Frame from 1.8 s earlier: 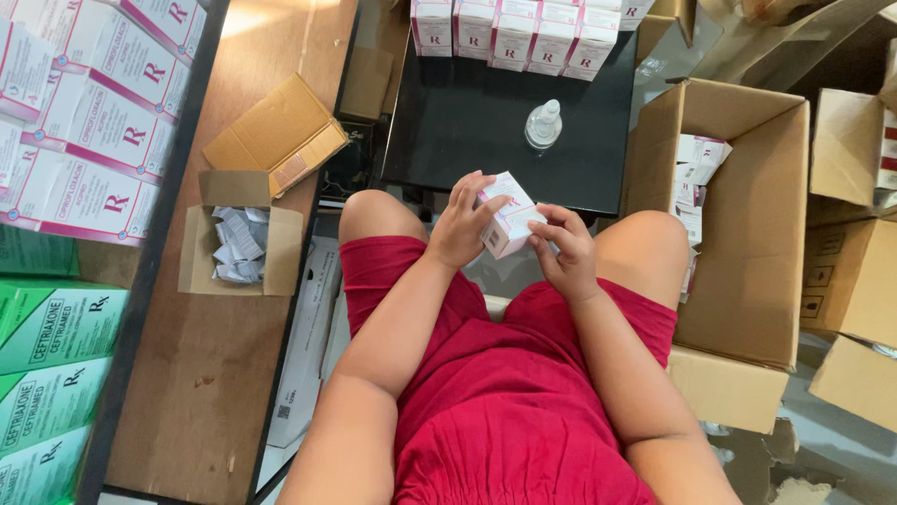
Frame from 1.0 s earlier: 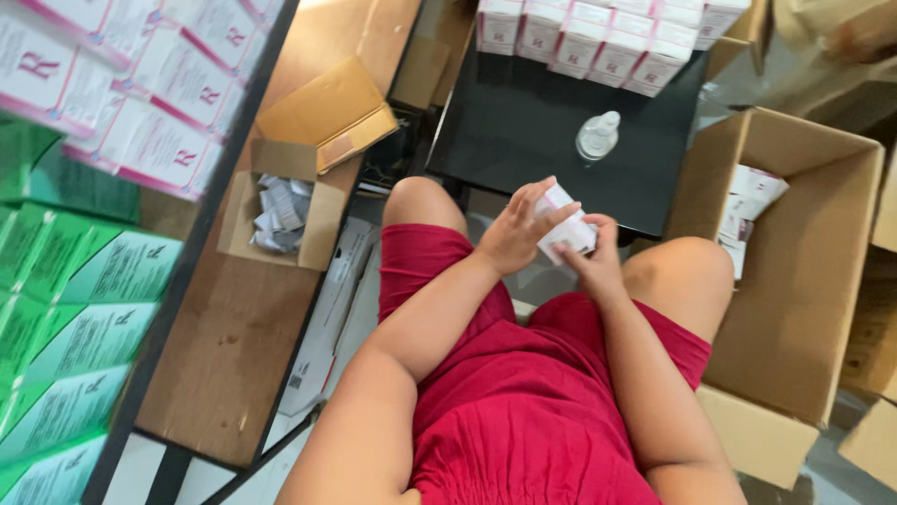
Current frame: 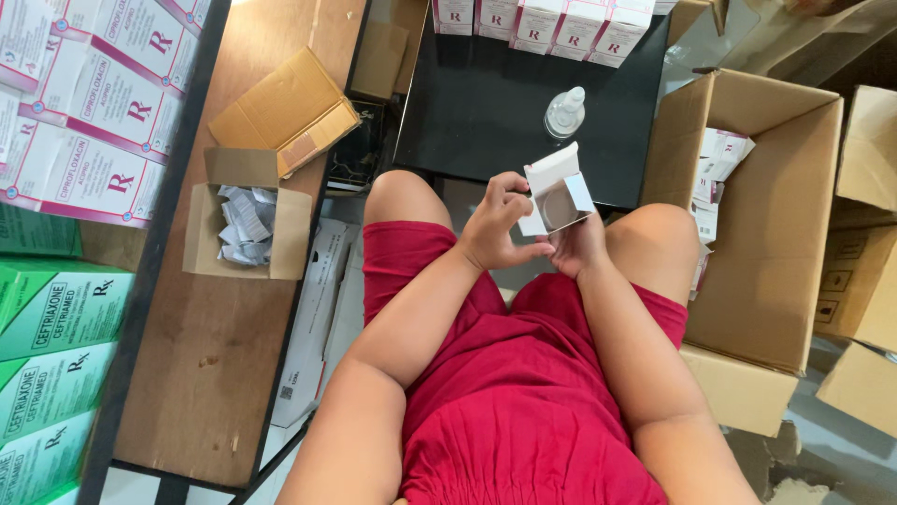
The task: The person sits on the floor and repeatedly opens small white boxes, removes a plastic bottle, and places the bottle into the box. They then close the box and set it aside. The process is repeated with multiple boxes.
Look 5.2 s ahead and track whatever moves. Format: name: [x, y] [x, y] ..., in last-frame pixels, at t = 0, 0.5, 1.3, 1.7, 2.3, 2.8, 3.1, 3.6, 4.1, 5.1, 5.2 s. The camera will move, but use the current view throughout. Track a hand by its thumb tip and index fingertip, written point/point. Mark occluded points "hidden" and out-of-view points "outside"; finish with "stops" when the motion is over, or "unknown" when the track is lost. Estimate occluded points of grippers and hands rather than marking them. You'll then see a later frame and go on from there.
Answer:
white and pink medicine box: [558, 201] [502, 171] [507, 145] [498, 148] [519, 154] [515, 145] [519, 147] [523, 164] [492, 143] [523, 174] [520, 169]
clear plastic bottle: [563, 114] [563, 114] [510, 175] [513, 146] [526, 165] [513, 156] [514, 160] [546, 156] [579, 153] [560, 145] [560, 145]
folded paper leaflet: hidden hidden hidden hidden hidden hidden hidden [522, 167] [481, 148] [508, 186] [511, 190]
left hand: [551, 248]/[526, 215] [515, 194]/[490, 151] [530, 187]/[520, 149] [526, 198]/[484, 138] [526, 192]/[499, 136] [518, 179]/[485, 128] [516, 180]/[488, 131] [514, 186]/[502, 147] [483, 170]/[465, 133] [512, 199]/[526, 175] [510, 193]/[512, 166]
right hand: [576, 190]/[542, 188] [565, 173]/[581, 134] [518, 176]/[548, 133] [512, 164]/[532, 141] [530, 182]/[546, 156] [513, 178]/[525, 158] [510, 174]/[512, 152] [540, 174]/[548, 158] [597, 158]/[605, 145] [496, 200]/[490, 181] [484, 205]/[490, 181]

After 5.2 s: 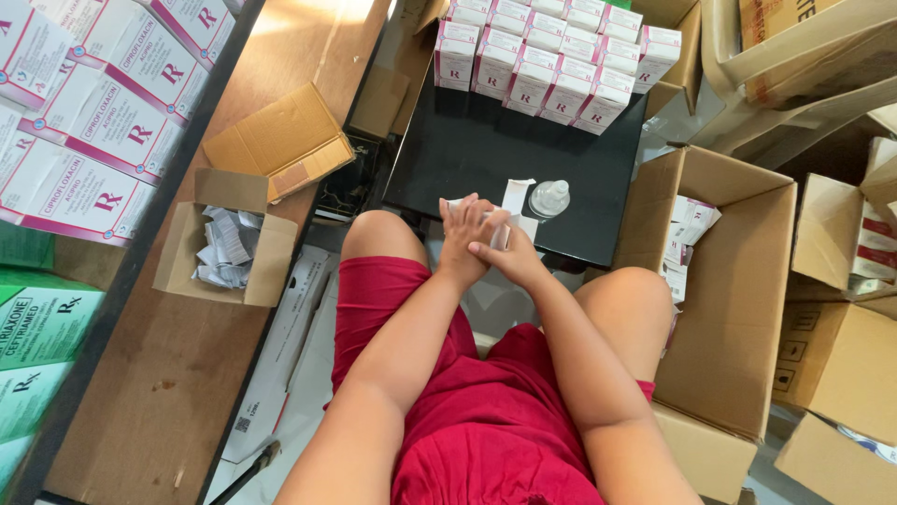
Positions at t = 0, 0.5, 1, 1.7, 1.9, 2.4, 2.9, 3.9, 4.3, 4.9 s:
white and pink medicine box: [510, 217] [506, 210] [474, 189] [488, 194] [495, 198] [493, 194] [493, 200] [497, 200] [499, 195] [504, 199]
clear plastic bottle: [548, 199] [548, 199] [548, 199] [546, 196] [559, 202] [507, 221] [499, 230] [497, 207] [500, 202] hidden
folded paper leaflet: [500, 236] [489, 227] [573, 181] [538, 193] [527, 197] [497, 208] hidden hidden hidden hidden
left hand: [499, 239]/[504, 214] [490, 242]/[488, 204] [471, 226]/[451, 182] [483, 230]/[469, 188] [487, 231]/[475, 189] [493, 234]/[482, 189] [489, 233]/[487, 187] [485, 229]/[476, 179] [487, 225]/[484, 192] [495, 244]/[494, 194]
right hand: [476, 248]/[480, 226] [477, 258]/[485, 216] [550, 219]/[548, 213] [526, 213]/[563, 177] [541, 201]/[574, 188] [495, 224]/[514, 203] [496, 243]/[494, 210] [484, 230]/[505, 194] [491, 225]/[501, 215] [499, 214]/[547, 172]

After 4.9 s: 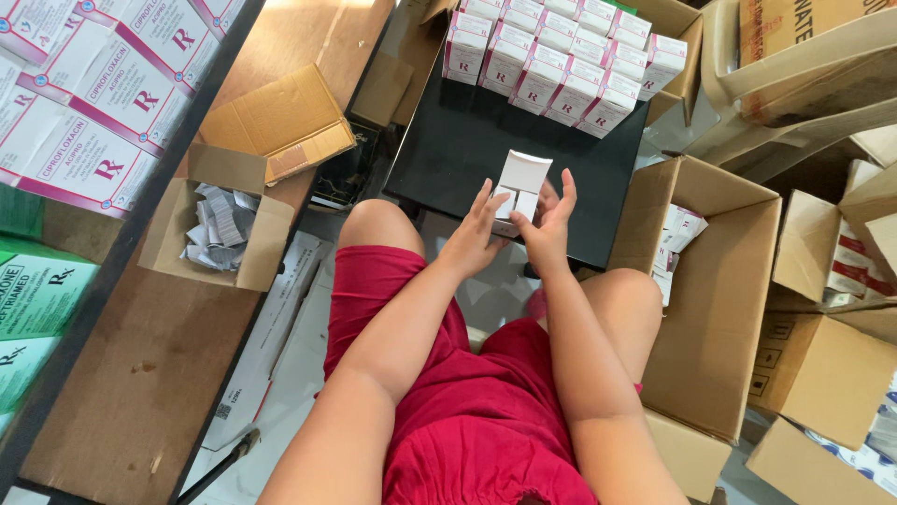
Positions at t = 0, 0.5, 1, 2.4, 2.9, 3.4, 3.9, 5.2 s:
white and pink medicine box: [517, 201] [521, 209] [524, 212] [654, 84] stops
left hand: [503, 245]/[506, 195] [513, 246]/[494, 181] [511, 252]/[505, 190] [516, 257]/[516, 199] [492, 266]/[504, 207] [650, 386]/[670, 365] [618, 412]/[637, 402] [600, 401]/[637, 392]
right hand: [510, 216]/[559, 176] [524, 215]/[518, 200] [521, 228]/[524, 204] [689, 268]/[717, 243] outside [529, 464]/[541, 462] [509, 454]/[525, 453] [634, 500]/outside

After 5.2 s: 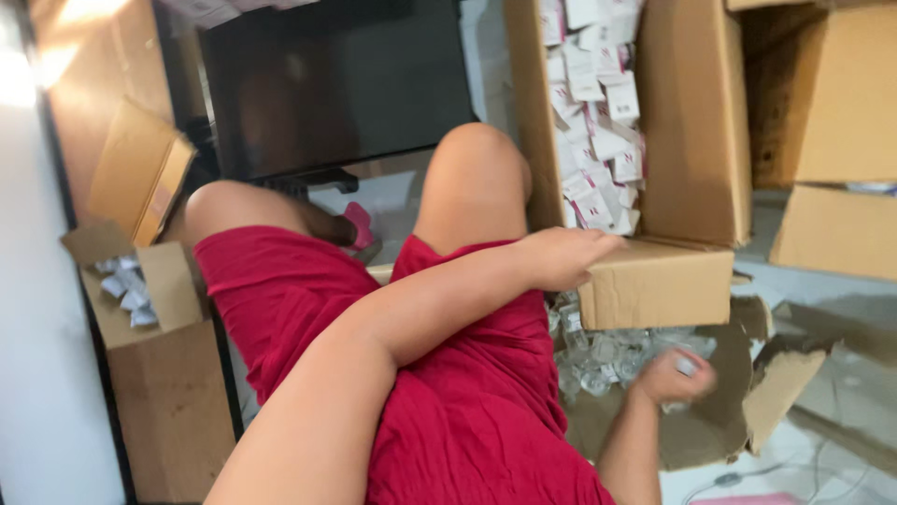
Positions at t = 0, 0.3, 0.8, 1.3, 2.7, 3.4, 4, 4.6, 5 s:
clear plastic bottle: [681, 373] [661, 282] [336, 46] [389, 17] [345, 136] stops
white and pink medicine box: hidden hidden hidden [600, 180] [401, 201] [430, 197] [441, 189] [427, 190] [424, 190]
left hand: [585, 274]/[624, 245] [595, 301]/[650, 251] [405, 81]/[363, 52] [414, 105]/[350, 69] [379, 176]/[370, 145] [441, 194]/[381, 156] [454, 217]/[429, 195] [451, 208]/[415, 193] [450, 208]/[412, 196]
right hand: [685, 345]/[693, 349] [663, 288]/[677, 295] [574, 226]/[585, 208] [592, 198]/[609, 170] [458, 243]/[448, 245] [459, 177]/[460, 131] [468, 164]/[456, 149] [458, 166]/[453, 150] [462, 156]/[449, 155]

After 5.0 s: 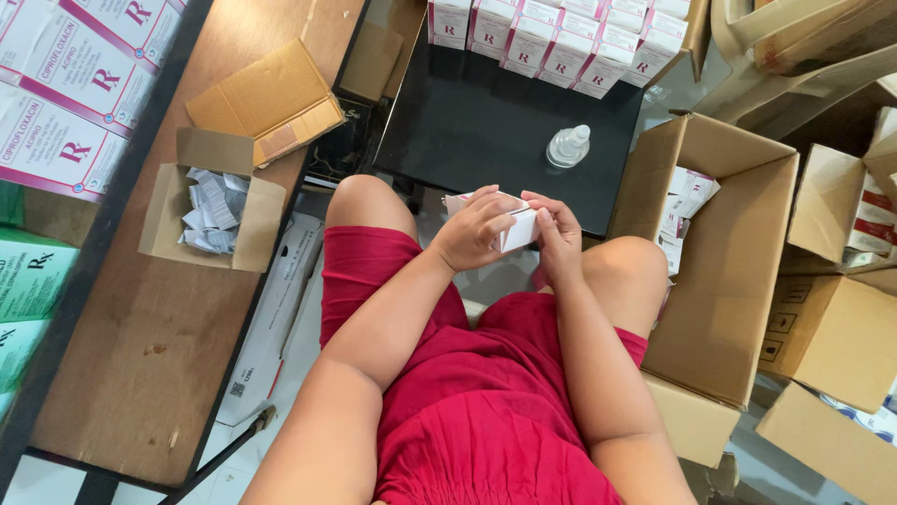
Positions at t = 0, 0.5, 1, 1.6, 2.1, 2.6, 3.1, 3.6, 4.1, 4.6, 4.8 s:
white and pink medicine box: [505, 222] [510, 219] [501, 205] [504, 217] [496, 204] [502, 209] [507, 217] [502, 228] [478, 191] [517, 194] [505, 206]
left hand: [519, 246]/[511, 220] [520, 243]/[515, 206] [516, 235]/[526, 228] [518, 243]/[528, 236] [523, 238]/[530, 239] [519, 236]/[524, 233] [518, 242]/[526, 239] [517, 246]/[518, 225] [445, 158]/[471, 168] [504, 190]/[490, 159] [512, 196]/[515, 168]
right hand: [544, 212]/[533, 206] [531, 202]/[530, 191] [551, 209]/[549, 205] [547, 208]/[547, 202] [549, 209]/[553, 204] [547, 214]/[552, 215] [548, 216]/[535, 198] [535, 211]/[524, 200] [504, 240]/[513, 207] [532, 217]/[532, 213] [530, 225]/[521, 214]

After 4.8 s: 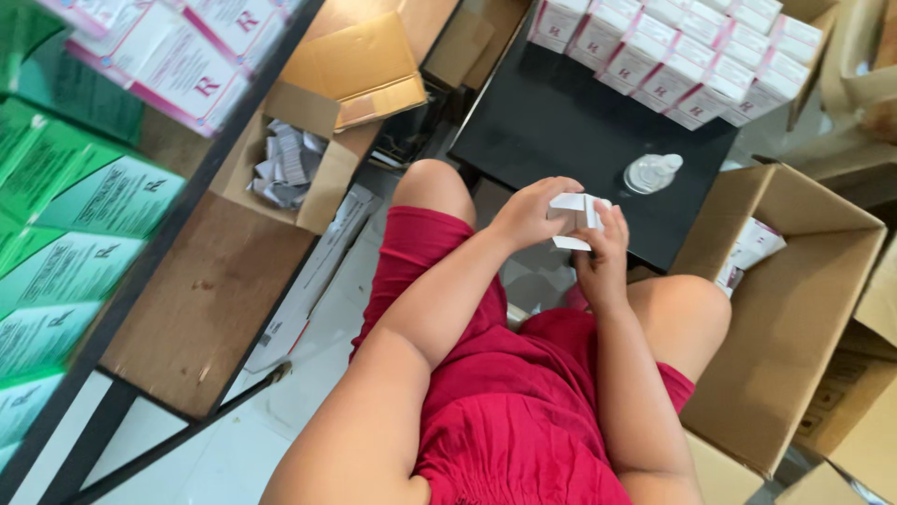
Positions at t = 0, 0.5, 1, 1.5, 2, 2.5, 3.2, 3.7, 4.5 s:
clear plastic bottle: [650, 173] [650, 173] [650, 173] [650, 173] [650, 173] [650, 173] [679, 174] [589, 251] [617, 221]
white and pink medicine box: [575, 220] [570, 179] [566, 152] stops
folded paper leaflet: hidden hidden hidden hidden hidden [305, 179] [321, 166] [534, 265] [592, 240]
left hand: [571, 214]/[579, 187] [551, 155]/[547, 154] [535, 135]/[501, 118] [314, 145]/[292, 133] [315, 177]/[307, 176] [306, 199]/[304, 191] [281, 122]/[270, 109] [570, 224]/[573, 230] [593, 261]/[579, 207]
right hand: [581, 245]/[575, 233] [574, 244]/[613, 201] [560, 252]/[585, 217] [549, 252]/[550, 229] [547, 272]/[550, 249] [614, 237]/[627, 223] [705, 169]/[729, 153] [595, 234]/[599, 215] [617, 206]/[621, 202]

